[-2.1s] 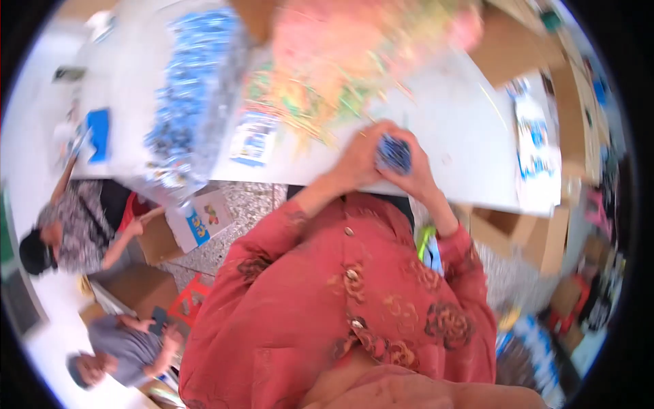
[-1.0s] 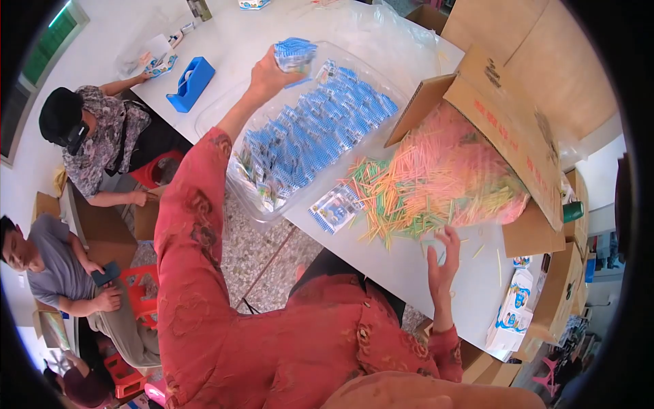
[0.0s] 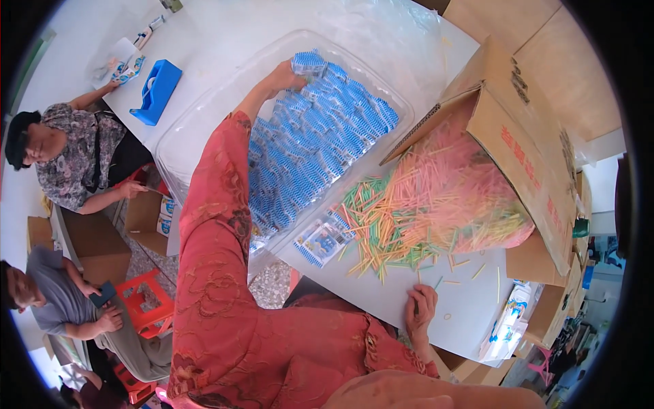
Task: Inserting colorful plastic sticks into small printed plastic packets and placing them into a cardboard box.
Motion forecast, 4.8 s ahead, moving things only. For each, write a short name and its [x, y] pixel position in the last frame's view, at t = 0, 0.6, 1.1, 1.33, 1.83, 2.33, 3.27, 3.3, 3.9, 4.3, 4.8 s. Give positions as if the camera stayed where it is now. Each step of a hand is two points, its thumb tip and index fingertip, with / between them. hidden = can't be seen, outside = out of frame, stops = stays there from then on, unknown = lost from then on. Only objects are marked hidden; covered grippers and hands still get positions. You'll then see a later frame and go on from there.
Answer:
blue and white printed packet: [324, 238] [324, 238] [324, 238] [324, 238] [324, 238] [324, 238] [324, 238] [324, 238] [325, 232] [335, 240] [337, 241]
left hand: [307, 86]/[310, 68] [301, 80]/[297, 47] [293, 85]/[279, 69] [300, 79]/[286, 69] [284, 91]/[285, 73] [318, 257]/[321, 245] [317, 233]/[311, 226] [317, 233]/[311, 227] [311, 231]/[306, 227] [323, 239]/[321, 229] [329, 244]/[319, 243]
right hand: [412, 298]/[412, 294] [412, 300]/[411, 295] [412, 300]/[411, 294] [412, 299]/[412, 294] [413, 296]/[413, 290] [346, 285]/[345, 270] [371, 276]/[370, 272] [371, 276]/[370, 272] [372, 259]/[380, 243] [345, 242]/[351, 229] [345, 242]/[348, 231]

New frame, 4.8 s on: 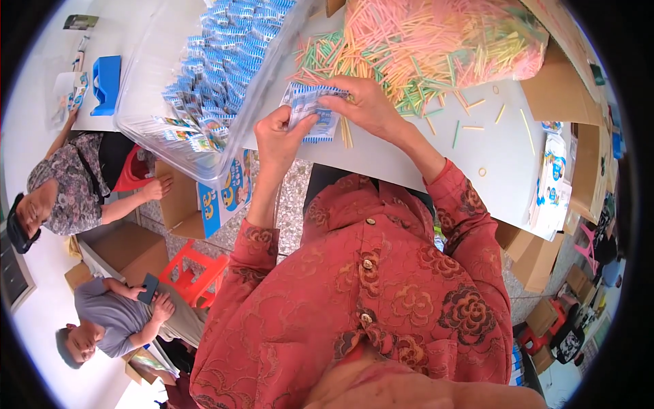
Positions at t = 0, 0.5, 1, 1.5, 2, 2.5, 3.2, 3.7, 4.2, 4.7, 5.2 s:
blue and white printed packet: [315, 109] [333, 116] [349, 124] [363, 145] [367, 146] [316, 136] [307, 125] [348, 62] outside outside outside
large cardboard box with red lettering: [562, 56] [562, 56] [562, 56] [562, 56] [562, 56] [562, 56] [562, 56] [562, 56] [562, 56] [512, 4] [484, 0]
left hand: [311, 118]/[301, 122] [310, 111]/[315, 112] [301, 111]/[286, 97] [352, 145]/[347, 149] [357, 153]/[350, 154] [318, 138]/[309, 144] [305, 130]/[297, 140] [338, 65]/[328, 69] outside outside outside
right hand: [321, 104]/[321, 93] [339, 105]/[340, 96] [358, 115]/[360, 110] [371, 134]/[376, 132] [373, 139]/[373, 132] [381, 113]/[381, 105] [383, 89]/[381, 81] [509, 116]/[520, 116] [538, 110]/[556, 121] [522, 87]/[525, 87] [517, 76]/[522, 78]

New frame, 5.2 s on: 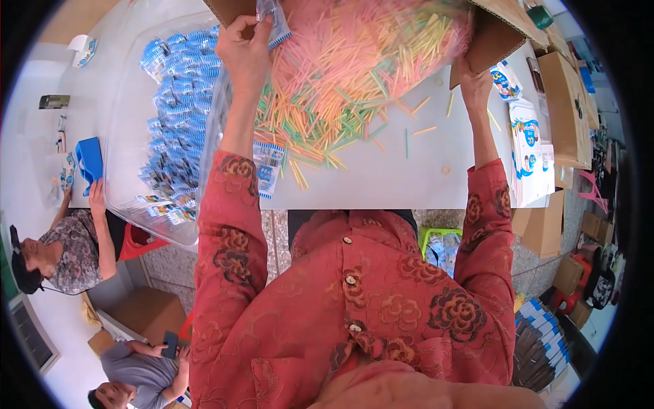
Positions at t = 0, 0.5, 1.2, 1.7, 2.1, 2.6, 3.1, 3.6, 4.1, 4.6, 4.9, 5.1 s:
blue and white printed packet: [273, 20] [277, 21] [236, 104] [242, 150] [249, 151] [261, 157] [288, 162] [293, 160] [329, 166] [325, 151] [328, 157] [333, 163]
large cardboard box with red lettering: [368, 4] [368, 7] [493, 90] stops
bunch of yellow and green sticks: hidden hidden hidden hidden hidden hidden hidden [347, 134] [388, 139] [400, 134] [384, 143] [384, 147]
left hand: [269, 19]/[260, 23] [266, 20]/[265, 22] [236, 106]/[227, 114] [243, 157]/[232, 169] [251, 160]/[241, 168] [261, 164]/[251, 168] [285, 168]/[277, 169] [294, 168]/[284, 170] [325, 173]/[319, 170] [323, 160]/[318, 157] [324, 164]/[319, 163] [330, 172]/[324, 169]
right hand: [458, 57]/[465, 56] [458, 55]/[464, 58] [391, 135]/[410, 111] [302, 174]/[296, 164] [319, 161]/[311, 144] [341, 156]/[333, 147] [337, 156]/[330, 149] [348, 142]/[344, 132] [379, 143]/[379, 140] [390, 130]/[391, 125] [378, 144]/[377, 141] [377, 148]/[373, 140]

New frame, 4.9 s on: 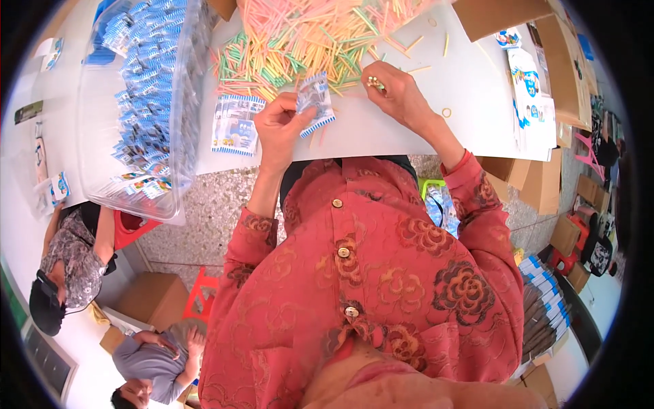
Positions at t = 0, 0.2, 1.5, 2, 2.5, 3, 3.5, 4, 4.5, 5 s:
blue and white printed packet: [315, 102] [320, 108] [337, 113] [342, 111] [343, 115] [350, 116] [348, 110] [346, 95] [315, 85] [309, 95]
bunch of yellow and green sticks: [376, 84] [377, 88] [384, 110] [376, 116] [376, 121] [401, 89] [385, 90] [351, 88] [319, 80] [312, 95]
left hand: [310, 110]/[304, 109] [318, 118]/[311, 115] [331, 119]/[325, 119] [333, 120]/[328, 118] [334, 120]/[332, 113] [336, 119]/[332, 116] [343, 117]/[337, 114] [339, 107]/[330, 102] [312, 102]/[307, 92] [306, 108]/[301, 101]
right hand: [369, 86]/[368, 82] [369, 90]/[364, 82] [360, 114]/[355, 106] [364, 116]/[354, 104] [366, 121]/[361, 113] [375, 104]/[375, 100] [364, 101]/[364, 92] [363, 78]/[351, 70] [363, 81]/[352, 65] [359, 114]/[357, 108]

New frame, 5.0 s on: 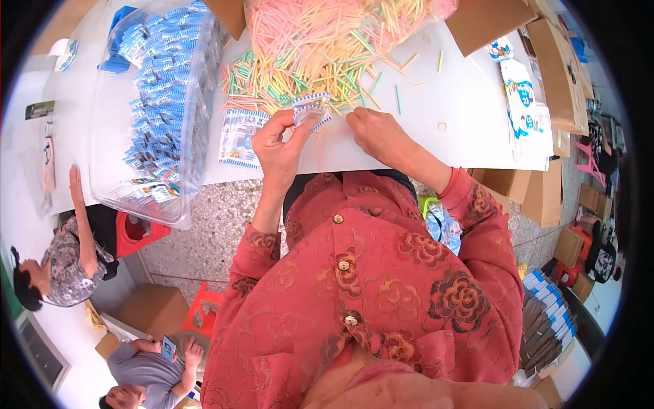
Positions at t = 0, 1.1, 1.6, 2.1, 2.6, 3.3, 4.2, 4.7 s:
blue and white printed packet: [312, 111] [324, 129] [279, 117] [297, 128] [332, 136] [322, 131] [324, 181] [310, 157]
bunch of yellow and green sticks: [315, 111] [335, 129] [294, 112] [315, 121] [337, 136] hidden hidden hidden
few pink plastic sticks: [322, 149] hidden [310, 132] [325, 130] [364, 126] [336, 125] hidden hidden
left hand: [309, 123]/[305, 116] [322, 137]/[322, 124] [286, 126]/[281, 117] [302, 132]/[297, 123] [318, 141]/[322, 127] [328, 141]/[325, 129] [369, 147]/[364, 136] [348, 153]/[343, 143]
right hand: [359, 130]/[357, 125] [352, 121]/[335, 110] [337, 160]/[323, 151] [348, 147]/[339, 140] [365, 131]/[357, 126] [349, 133]/[325, 98] [376, 136]/[373, 126] [359, 145]/[355, 128]

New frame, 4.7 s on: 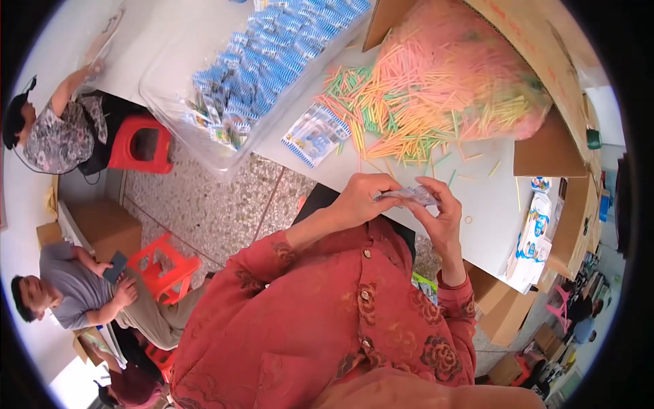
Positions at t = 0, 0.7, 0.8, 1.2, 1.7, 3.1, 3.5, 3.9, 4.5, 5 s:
blue and white printed packet: [411, 196] [447, 196] [484, 197] [487, 187] stops
blue and white printed packet: [316, 134] [316, 134] [316, 134] [316, 134] [322, 137] [372, 170] [382, 173] [378, 177] [320, 155] [328, 157]
blue and white printed packet: hidden hidden hidden hidden hidden [369, 172] [380, 173] [383, 175] [375, 151] [340, 130]
left hand: [398, 201]/[398, 191] [390, 191]/[394, 180] [383, 181]/[388, 167] [308, 134]/[305, 114] [314, 131]/[304, 115] [362, 168]/[358, 157] [367, 172]/[364, 169] [367, 171]/[356, 169] [324, 157]/[317, 153] [326, 162]/[319, 159]
right hand: [410, 200]/[416, 186] [429, 198]/[432, 187] [459, 193]/[460, 183] [474, 187]/[475, 180] [488, 191]/[504, 185] [381, 163]/[382, 156] [391, 170]/[401, 144] [393, 183]/[406, 169] [387, 148]/[390, 147] [357, 143]/[357, 110]

